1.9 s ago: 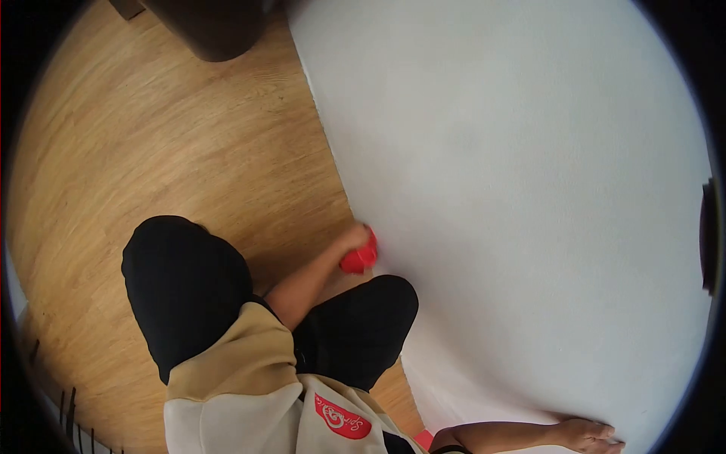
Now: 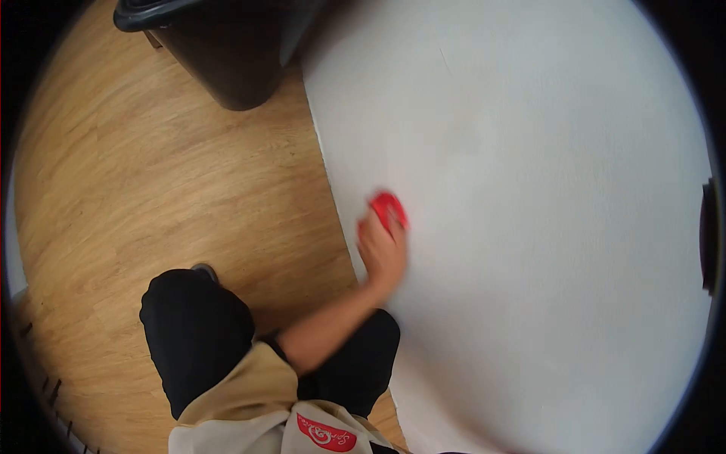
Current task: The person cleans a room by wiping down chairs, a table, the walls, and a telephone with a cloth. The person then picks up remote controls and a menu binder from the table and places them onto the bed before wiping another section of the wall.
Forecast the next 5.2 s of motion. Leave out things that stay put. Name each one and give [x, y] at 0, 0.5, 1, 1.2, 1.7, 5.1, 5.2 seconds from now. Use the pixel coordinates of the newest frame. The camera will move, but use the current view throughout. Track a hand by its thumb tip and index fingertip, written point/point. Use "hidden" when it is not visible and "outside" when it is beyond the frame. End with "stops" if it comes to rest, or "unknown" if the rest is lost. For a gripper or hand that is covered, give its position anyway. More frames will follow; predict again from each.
red cleaning cloth: hidden hidden [363, 198] [354, 110] [550, 345] [445, 428] [439, 424]

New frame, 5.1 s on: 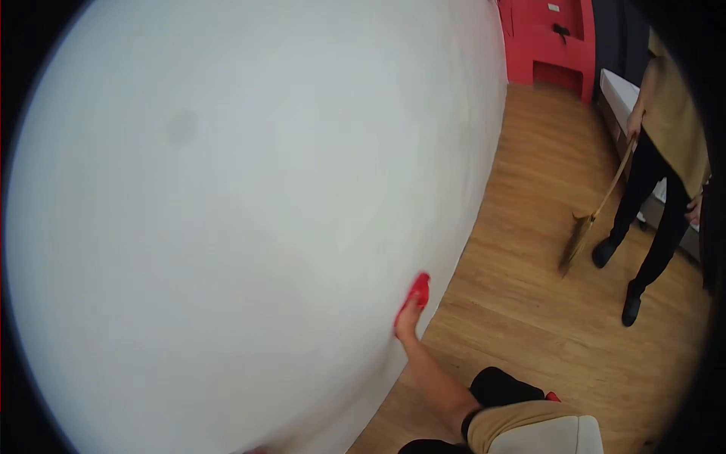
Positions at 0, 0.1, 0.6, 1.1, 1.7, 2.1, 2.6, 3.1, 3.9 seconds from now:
red cleaning cloth: [416, 295] [403, 343] hidden hidden hidden hidden hidden hidden hidden
left hand: outside/[258, 452] outside outside unknown
right hand: [423, 297]/[416, 296] [417, 317]/[409, 320] [624, 433]/[597, 451] unknown

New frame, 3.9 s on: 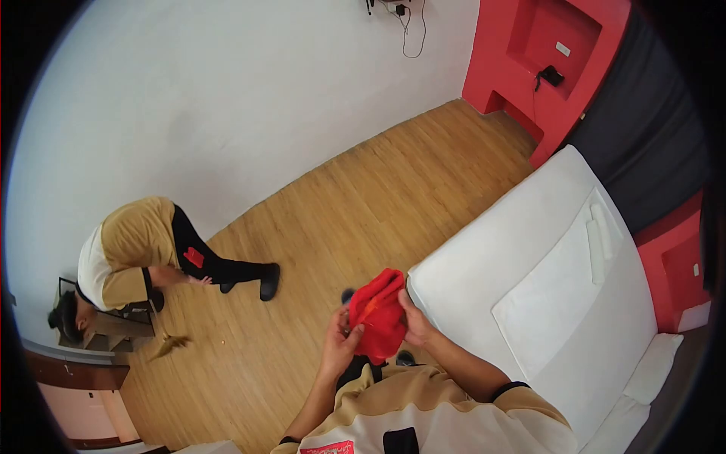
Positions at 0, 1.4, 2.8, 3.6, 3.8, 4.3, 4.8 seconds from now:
red cleaning cloth: [378, 313] outside [307, 11] [340, 116] [364, 134] [356, 145] [377, 107]
left hand: [363, 325]/[357, 305] [348, 81]/[347, 84] [296, 59]/[297, 60] [309, 154]/[309, 152] [309, 153]/[307, 151] [314, 149]/[311, 148] [317, 153]/[313, 151]
right hand: [401, 290]/[379, 292] outside [300, 15]/[304, 10] [335, 112]/[341, 114] [360, 132]/[360, 136] [349, 143]/[349, 145] [370, 100]/[371, 106]

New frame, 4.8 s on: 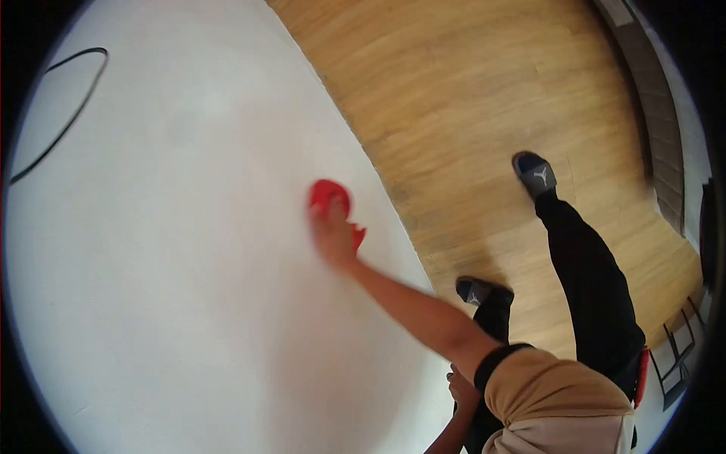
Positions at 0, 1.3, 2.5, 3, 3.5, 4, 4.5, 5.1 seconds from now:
red cleaning cloth: [330, 201] [194, 117] [345, 172] [292, 69] [189, 74] [137, 27] [278, 53] [277, 59]
left hand: [484, 366]/[465, 363] [485, 249]/[453, 229] [439, 209]/[413, 210] [421, 184]/[399, 188] [444, 174]/[412, 180] [412, 11]/[386, 22] [348, 7]/[339, 34] outside/[318, 18]
right hand: [309, 234]/[322, 220] [199, 165]/[199, 143] [327, 145]/[348, 155] [272, 87]/[279, 84] [175, 91]/[197, 73] [117, 46]/[132, 32] [253, 60]/[259, 62] [265, 51]/[275, 56]

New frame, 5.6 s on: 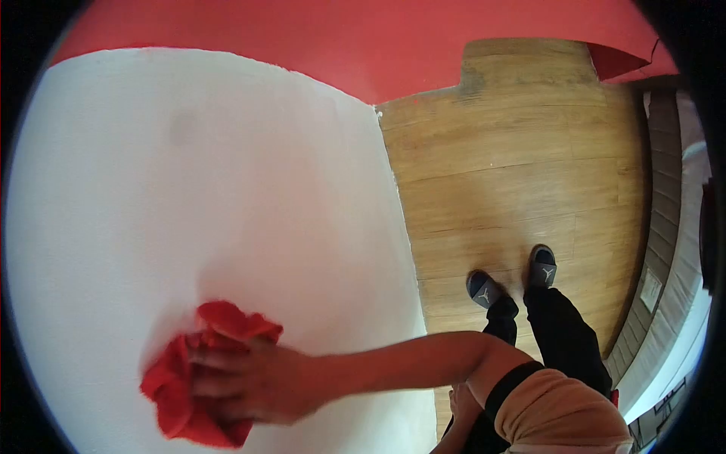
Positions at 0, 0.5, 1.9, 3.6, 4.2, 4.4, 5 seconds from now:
red cleaning cloth: [198, 372] [345, 133] [62, 189] hidden hidden hidden hidden
left hand: [486, 386]/[472, 375] [497, 373]/[480, 370] [477, 300]/[464, 294] unknown
right hand: [229, 242]/[219, 214] [329, 131]/[342, 130] [65, 257]/[76, 216] unknown

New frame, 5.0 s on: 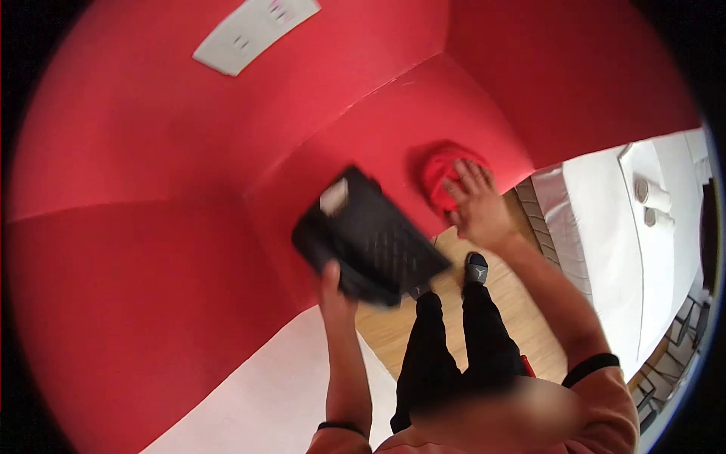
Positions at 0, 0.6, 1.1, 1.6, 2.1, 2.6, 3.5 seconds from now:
red cleaning cloth: [448, 176] [264, 227] [423, 159] [429, 168] [502, 131] [382, 168] [380, 225]
black corded telephone: [368, 238] [375, 392] [393, 396] [360, 304] [361, 179] [352, 174] [352, 174]
left hand: [330, 262]/[329, 235] [340, 413]/[344, 376] [362, 415]/[364, 378] [325, 331]/[308, 293] [333, 172]/[318, 163] [329, 167]/[320, 161] [290, 175]/[303, 162]
right hand: [455, 190]/[451, 158] [276, 257]/[265, 237] [425, 173]/[429, 135] [441, 179]/[438, 154] [485, 157]/[490, 131] [388, 208]/[366, 186] [399, 261]/[378, 254]

